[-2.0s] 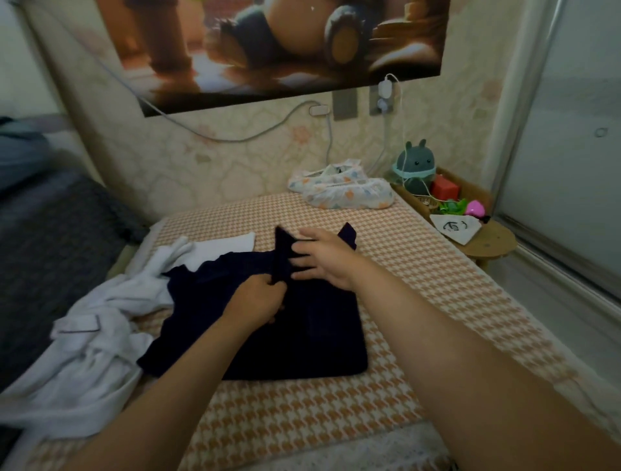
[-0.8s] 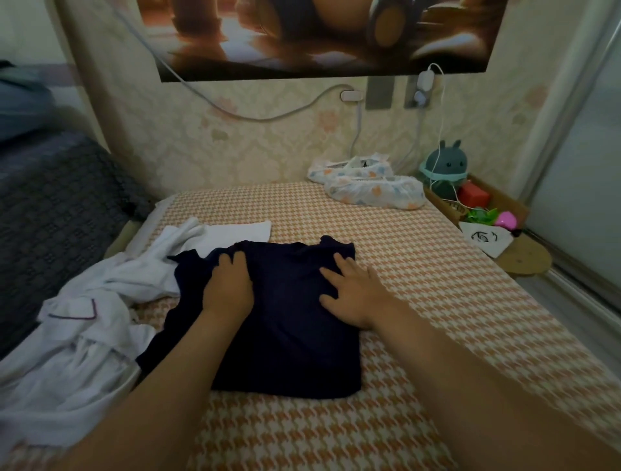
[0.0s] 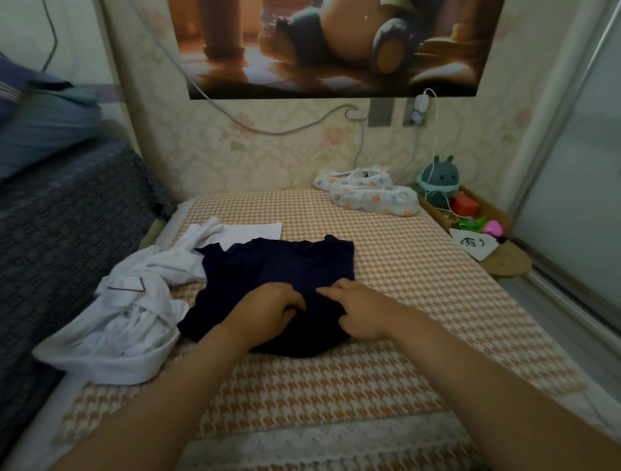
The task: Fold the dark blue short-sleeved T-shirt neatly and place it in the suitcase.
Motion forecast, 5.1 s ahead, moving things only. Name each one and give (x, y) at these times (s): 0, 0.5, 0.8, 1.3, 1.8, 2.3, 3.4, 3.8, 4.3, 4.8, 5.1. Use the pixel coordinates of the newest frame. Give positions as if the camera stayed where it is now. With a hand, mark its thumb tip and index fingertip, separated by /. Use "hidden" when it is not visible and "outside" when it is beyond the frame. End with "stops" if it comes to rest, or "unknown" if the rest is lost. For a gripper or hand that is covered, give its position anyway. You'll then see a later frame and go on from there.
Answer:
dark blue T-shirt: (277, 282) (282, 298) (281, 300) (283, 306) (282, 307) (260, 309) (308, 303) (300, 305) (308, 295) (315, 296) (313, 290)
left hand: (294, 309)/(306, 308) (265, 287)/(278, 297) (268, 292)/(266, 284) (260, 257)/(259, 252) (274, 280)/(273, 263) (212, 268)/(203, 261) (291, 304)/(296, 275) (272, 301)/(260, 287) (286, 268)/(282, 269) (305, 318)/(304, 293) (291, 309)/(288, 285)
right hand: (342, 319)/(319, 284) (298, 303)/(310, 311) (297, 305)/(302, 278) (302, 279)/(302, 249) (285, 275)/(283, 254) (242, 261)/(232, 254) (337, 270)/(328, 261) (298, 259)/(307, 259) (328, 225)/(339, 221) (324, 292)/(321, 275) (327, 351)/(305, 299)

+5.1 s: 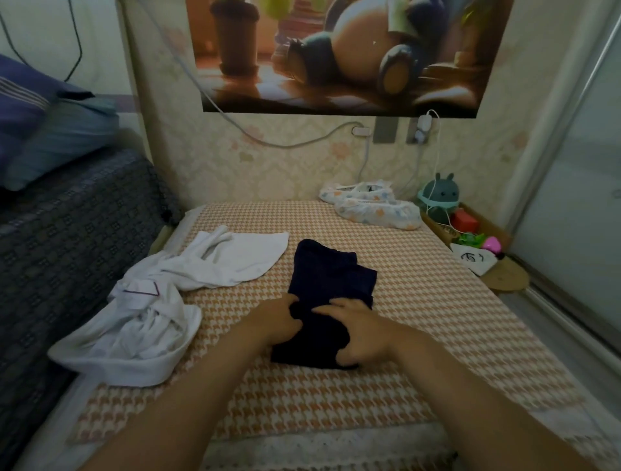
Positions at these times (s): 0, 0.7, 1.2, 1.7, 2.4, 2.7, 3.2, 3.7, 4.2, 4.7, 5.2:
dark blue T-shirt: (323, 299) (332, 352) (333, 357) (335, 360) (331, 356) (334, 357) (330, 349) (326, 345) (325, 316) (325, 303) (320, 302)
left hand: (302, 317)/(298, 294) (305, 280)/(313, 277) (330, 295)/(333, 272) (390, 327)/(365, 307) (303, 281)/(303, 295) (332, 324)/(319, 294) (349, 404)/(329, 331) (322, 406)/(337, 362) (298, 299)/(300, 297) (333, 344)/(326, 301) (305, 335)/(313, 302)
right hand: (337, 360)/(315, 308) (351, 288)/(339, 285) (354, 284)/(357, 266) (368, 278)/(377, 289) (333, 288)/(325, 275) (324, 304)/(321, 282) (331, 342)/(327, 311) (350, 434)/(331, 351) (346, 309)/(342, 302) (346, 293)/(349, 278) (346, 330)/(331, 301)

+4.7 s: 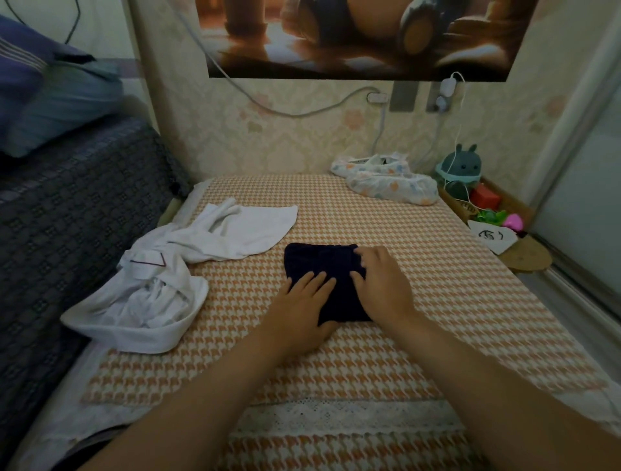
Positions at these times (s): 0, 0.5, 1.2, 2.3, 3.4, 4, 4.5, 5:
dark blue T-shirt: (332, 277) (327, 277) (328, 279) (316, 306) (483, 273) (471, 283) (468, 275) (464, 276)
left hand: (339, 319)/(333, 275) (311, 309)/(320, 276) (304, 253)/(306, 237) (306, 266)/(298, 271) (497, 268)/(477, 249) (479, 250)/(479, 245) (461, 246)/(461, 251) (447, 238)/(452, 240)
right hand: (354, 268)/(358, 252) (353, 305)/(339, 275) (353, 261)/(362, 244) (310, 282)/(323, 275) (493, 248)/(506, 232) (493, 264)/(498, 246) (474, 282)/(495, 243) (483, 285)/(484, 254)

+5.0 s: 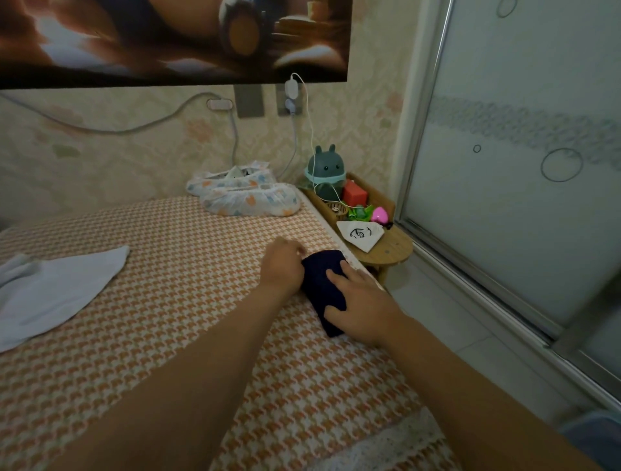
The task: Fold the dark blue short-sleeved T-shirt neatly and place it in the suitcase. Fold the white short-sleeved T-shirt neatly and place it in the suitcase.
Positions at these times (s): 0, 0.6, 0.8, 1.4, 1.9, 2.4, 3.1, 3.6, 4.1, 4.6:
dark blue T-shirt: (325, 289) (336, 293) (334, 296) (337, 280) stops
white short-sleeved polo shirt: (49, 289) (49, 289) (49, 289) (49, 289) outside outside outside (9, 349) (9, 356) outside
left hand: (296, 254)/(302, 255) (334, 284)/(315, 257) (337, 288)/(317, 261) (75, 335)/(72, 312) outside outside outside (18, 380)/(24, 330) outside outside
right hand: (325, 306)/(327, 267) (337, 274)/(333, 254) (335, 277)/(334, 259) (106, 325)/(119, 315) outside (7, 313)/(23, 303) (37, 316)/(51, 308) (94, 342)/(94, 316) (129, 275)/(117, 240) (96, 341)/(83, 331)

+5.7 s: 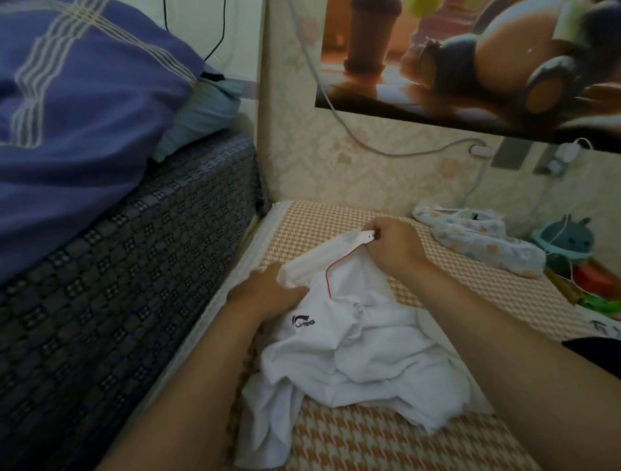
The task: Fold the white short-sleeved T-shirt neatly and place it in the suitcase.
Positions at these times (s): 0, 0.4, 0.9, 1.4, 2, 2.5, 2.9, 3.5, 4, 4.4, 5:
white short-sleeved polo shirt: (349, 345) (360, 322) (391, 307) (409, 300) (405, 296) (401, 287) (377, 317) (377, 338) (350, 336) (361, 332) (351, 332)
left hand: (308, 287)/(280, 263) (317, 246)/(305, 256) (376, 280)/(376, 267) (387, 297)/(397, 289) (427, 318)/(412, 288) (412, 267)/(399, 282) (304, 333)/(298, 298) (331, 356)/(347, 344) (463, 444)/(414, 366) (342, 317)/(341, 302) (346, 299)/(334, 298)
right hand: (369, 238)/(362, 239) (389, 238)/(401, 216) (396, 277)/(401, 259) (484, 281)/(480, 287) (436, 322)/(453, 296) (443, 321)/(445, 293) (439, 342)/(422, 344) (416, 355)/(407, 365) (426, 375)/(409, 343) (419, 350)/(410, 316) (388, 358)/(397, 289)

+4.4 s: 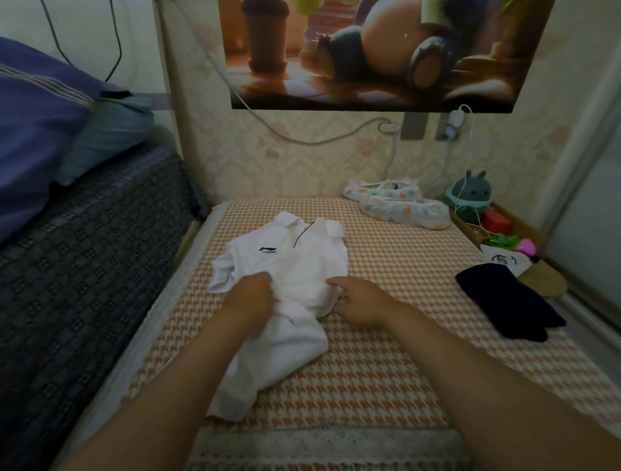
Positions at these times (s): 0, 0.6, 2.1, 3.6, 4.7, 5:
white short-sleeved polo shirt: (286, 301) (278, 303) (347, 290) (324, 291) (317, 294) (312, 293)
left hand: (267, 292)/(266, 280) (269, 276)/(260, 278) (339, 211)/(340, 215) (237, 235)/(249, 231) (224, 257)/(214, 244) (220, 244)/(219, 235)
right hand: (335, 305)/(329, 280) (312, 318)/(317, 260) (407, 233)/(407, 224) (291, 242)/(284, 236) (268, 235)/(270, 214) (256, 252)/(260, 237)

